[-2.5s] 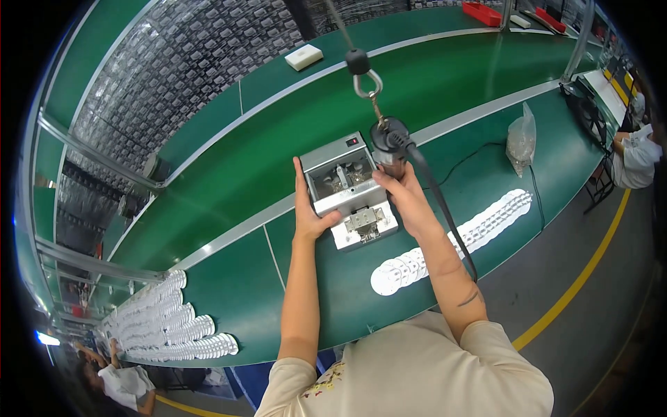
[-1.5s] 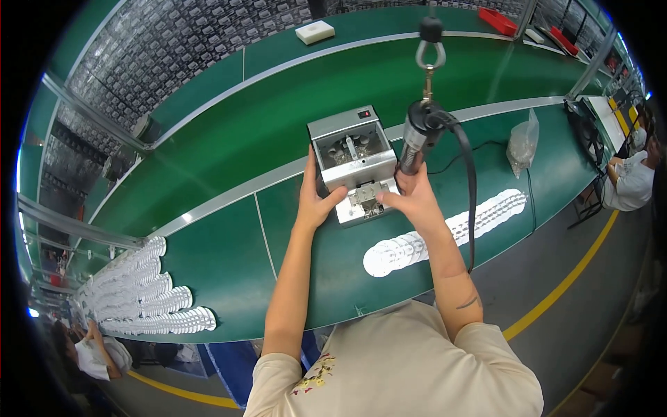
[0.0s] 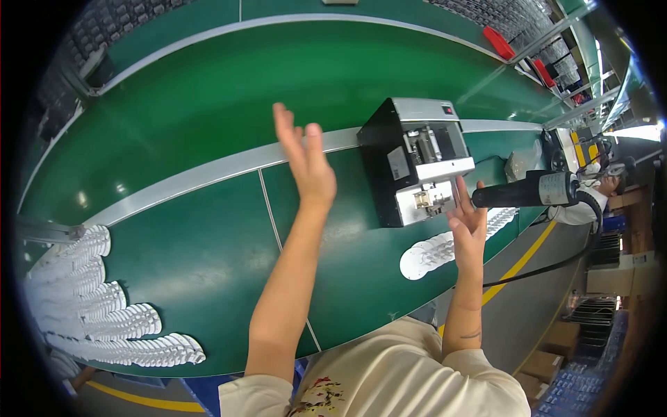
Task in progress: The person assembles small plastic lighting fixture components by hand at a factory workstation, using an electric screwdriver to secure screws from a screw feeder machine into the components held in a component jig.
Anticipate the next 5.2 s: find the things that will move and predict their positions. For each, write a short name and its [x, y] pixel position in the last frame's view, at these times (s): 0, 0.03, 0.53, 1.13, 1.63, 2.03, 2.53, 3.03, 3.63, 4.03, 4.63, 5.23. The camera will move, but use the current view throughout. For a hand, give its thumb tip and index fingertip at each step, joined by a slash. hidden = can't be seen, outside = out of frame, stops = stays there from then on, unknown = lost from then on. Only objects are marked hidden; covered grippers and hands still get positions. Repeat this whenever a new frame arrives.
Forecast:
black electric screwdriver: [526, 192] [526, 192] [506, 185] [500, 171] [539, 177] [520, 169] [512, 161] [508, 160] [545, 144] [543, 134] [514, 172] [513, 176]
left hand: [322, 116]/[298, 102] [311, 118]/[281, 103] [320, 143]/[303, 111] [331, 181]/[308, 136] [422, 213]/[370, 157] [423, 212]/[370, 158] stops
right hand: [453, 219]/[483, 181] [457, 220]/[483, 184] [476, 215]/[471, 195] [465, 203]/[474, 192] [526, 187]/[525, 141] [498, 170]/[496, 144] [490, 161]/[487, 139] [482, 164]/[479, 146] [567, 141]/[561, 120] [566, 131]/[563, 113] [495, 170]/[496, 150] [486, 177]/[489, 159]

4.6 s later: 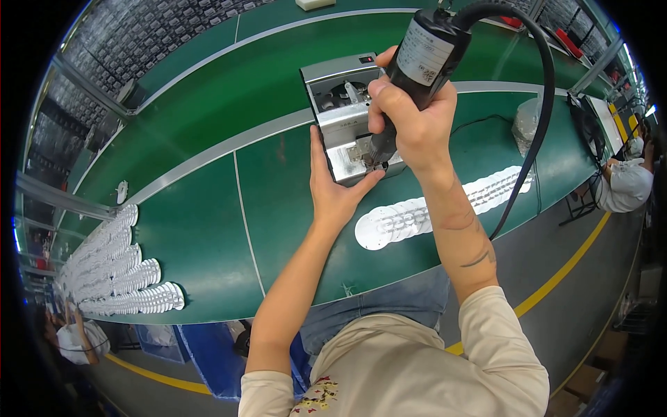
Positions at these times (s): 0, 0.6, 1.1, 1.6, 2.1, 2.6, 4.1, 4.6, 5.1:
black electric screwdriver: [414, 81] [413, 86] [441, 80] [459, 28] [485, 59] [519, 87] hidden [525, 144] [527, 151]
white plastic light component with wire: [122, 192] [122, 192] [122, 192] [122, 192] [122, 192] [122, 192] [162, 156] [271, 247] [311, 242]
right hand: [379, 86]/[378, 66] [375, 99]/[374, 79] [409, 75]/[405, 54] [450, 3]/outside [467, 37]/[463, 26] [550, 60]/[528, 28] unknown

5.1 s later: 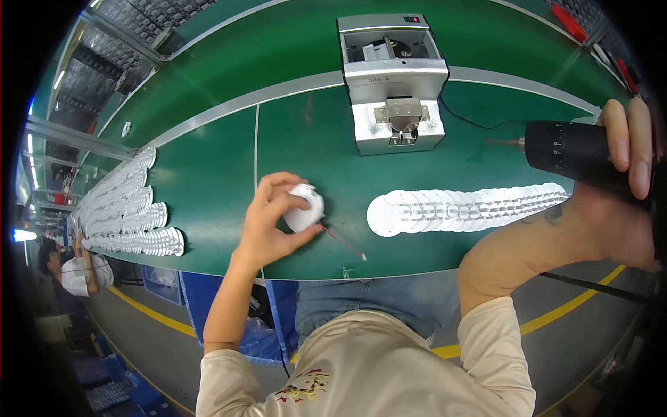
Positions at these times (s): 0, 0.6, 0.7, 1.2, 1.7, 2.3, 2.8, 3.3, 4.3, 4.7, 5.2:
black electric screwdriver: [589, 154] [588, 153] [588, 151] [587, 150] [578, 143] [550, 111] [447, 31] [439, 51] [403, 152] [484, 71] [452, 42]
white plastic light component with wire: [303, 207] [381, 214] [382, 212] [383, 211] [377, 215] [370, 209] [347, 204] [345, 205] [357, 207] [360, 211] [363, 212]
left hand: [317, 227]/[308, 210] [377, 244]/[384, 229] [378, 243]/[386, 229] [376, 239]/[390, 225] [384, 242]/[391, 230] [376, 239]/[383, 227] [367, 237]/[374, 226] [369, 240]/[377, 228] stops

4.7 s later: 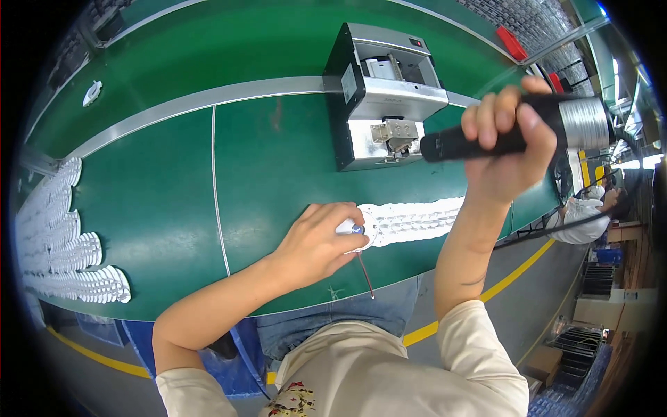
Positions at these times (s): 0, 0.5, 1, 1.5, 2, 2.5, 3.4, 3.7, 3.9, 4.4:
black electric screwdriver: [516, 128] [486, 91] [481, 211] [472, 223] [477, 215] [512, 202] [505, 196] [513, 216] [511, 213] [513, 200]
white plastic light component with wire: [353, 228] [354, 230] [358, 230] [358, 229] [354, 226] [238, 93] [285, 26] stops
white plastic light component with wire: [93, 93] [93, 93] [93, 93] [93, 93] [93, 93] [93, 93] [93, 93] [186, 14] [178, 0] [276, 228]
left hand: [351, 254]/[363, 243] [351, 255]/[362, 244] [350, 254]/[363, 243] [351, 253]/[363, 243] [348, 256]/[361, 237] [247, 117]/[225, 86] [171, 70]/[151, 48] [192, 54]/[183, 34] [183, 44]/[172, 39] [232, 204]/[233, 186]
right hand: [526, 117]/[518, 74] [471, 75]/[468, 57] [476, 228]/[478, 174] [449, 239]/[459, 192] [416, 239]/[425, 193] [500, 218]/[499, 168] [489, 215]/[487, 175] [494, 240]/[506, 195] [488, 239]/[502, 194] [491, 217]/[491, 168]

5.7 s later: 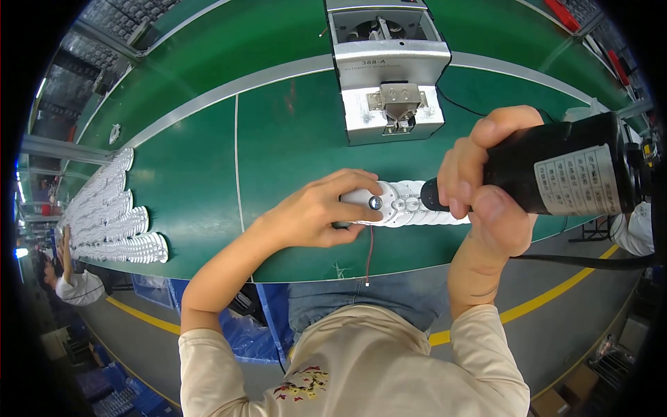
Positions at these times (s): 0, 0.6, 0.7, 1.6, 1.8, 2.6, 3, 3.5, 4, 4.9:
black electric screwdriver: [534, 172] [503, 39] [500, 39] [460, 160] [452, 152] [490, 29] [458, 32] [460, 187] [457, 211] [550, 217]
white plastic light component with wire: [370, 203] [364, 210] [362, 209] [351, 209] [351, 209] [345, 213] [341, 215] [341, 213] [339, 216] [235, 13]
white plastic light component with wire: [115, 133] [115, 133] [115, 133] [115, 133] [115, 133] [115, 133] [115, 133] [115, 133] [115, 133] [174, 85]
left hand: [359, 226]/[377, 218] [369, 233]/[378, 223] [368, 233]/[377, 224] [370, 237]/[376, 228] [369, 236]/[376, 228] [367, 236]/[379, 227] [365, 237]/[377, 227] [370, 238]/[380, 228] [365, 242]/[380, 227] [190, 82]/[172, 72]
right hand: [475, 192]/[485, 111] [466, 8]/outside [461, 6]/outside [438, 173]/[445, 103] [412, 173]/[426, 112] [463, 6]/outside [426, 22]/[425, 2] [422, 203]/[435, 142] [399, 226]/[418, 175] [519, 235]/[540, 176]

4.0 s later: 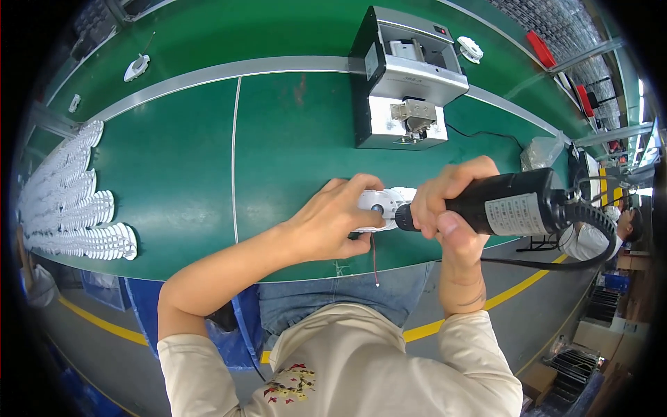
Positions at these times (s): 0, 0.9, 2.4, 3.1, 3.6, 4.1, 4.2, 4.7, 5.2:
black electric screwdriver: [486, 205] [536, 213] [544, 208] [545, 161] [520, 92] [510, 142] [507, 165] [490, 165] [486, 168]
white plastic light component with wire: [374, 210] outside outside outside hidden hidden hidden hidden hidden
white plastic light component with wire: [137, 68] [160, 53] [410, 217] [405, 213] [382, 205] [370, 200] stops
left hand: [361, 239]/[379, 225] [177, 56]/[161, 42] [371, 239]/[386, 227] [380, 237]/[384, 227] [360, 233]/[368, 223] [366, 229]/[373, 220] [367, 229]/[375, 220] [371, 233]/[379, 220] [371, 233]/[379, 220]
right hand: [439, 217]/[456, 178] [519, 225]/[528, 186] [515, 224]/[517, 174] [539, 160]/[535, 108] [506, 70]/[502, 45] [502, 140]/[499, 100] [491, 167]/[491, 121] [463, 172]/[470, 127] [444, 175]/[459, 133]

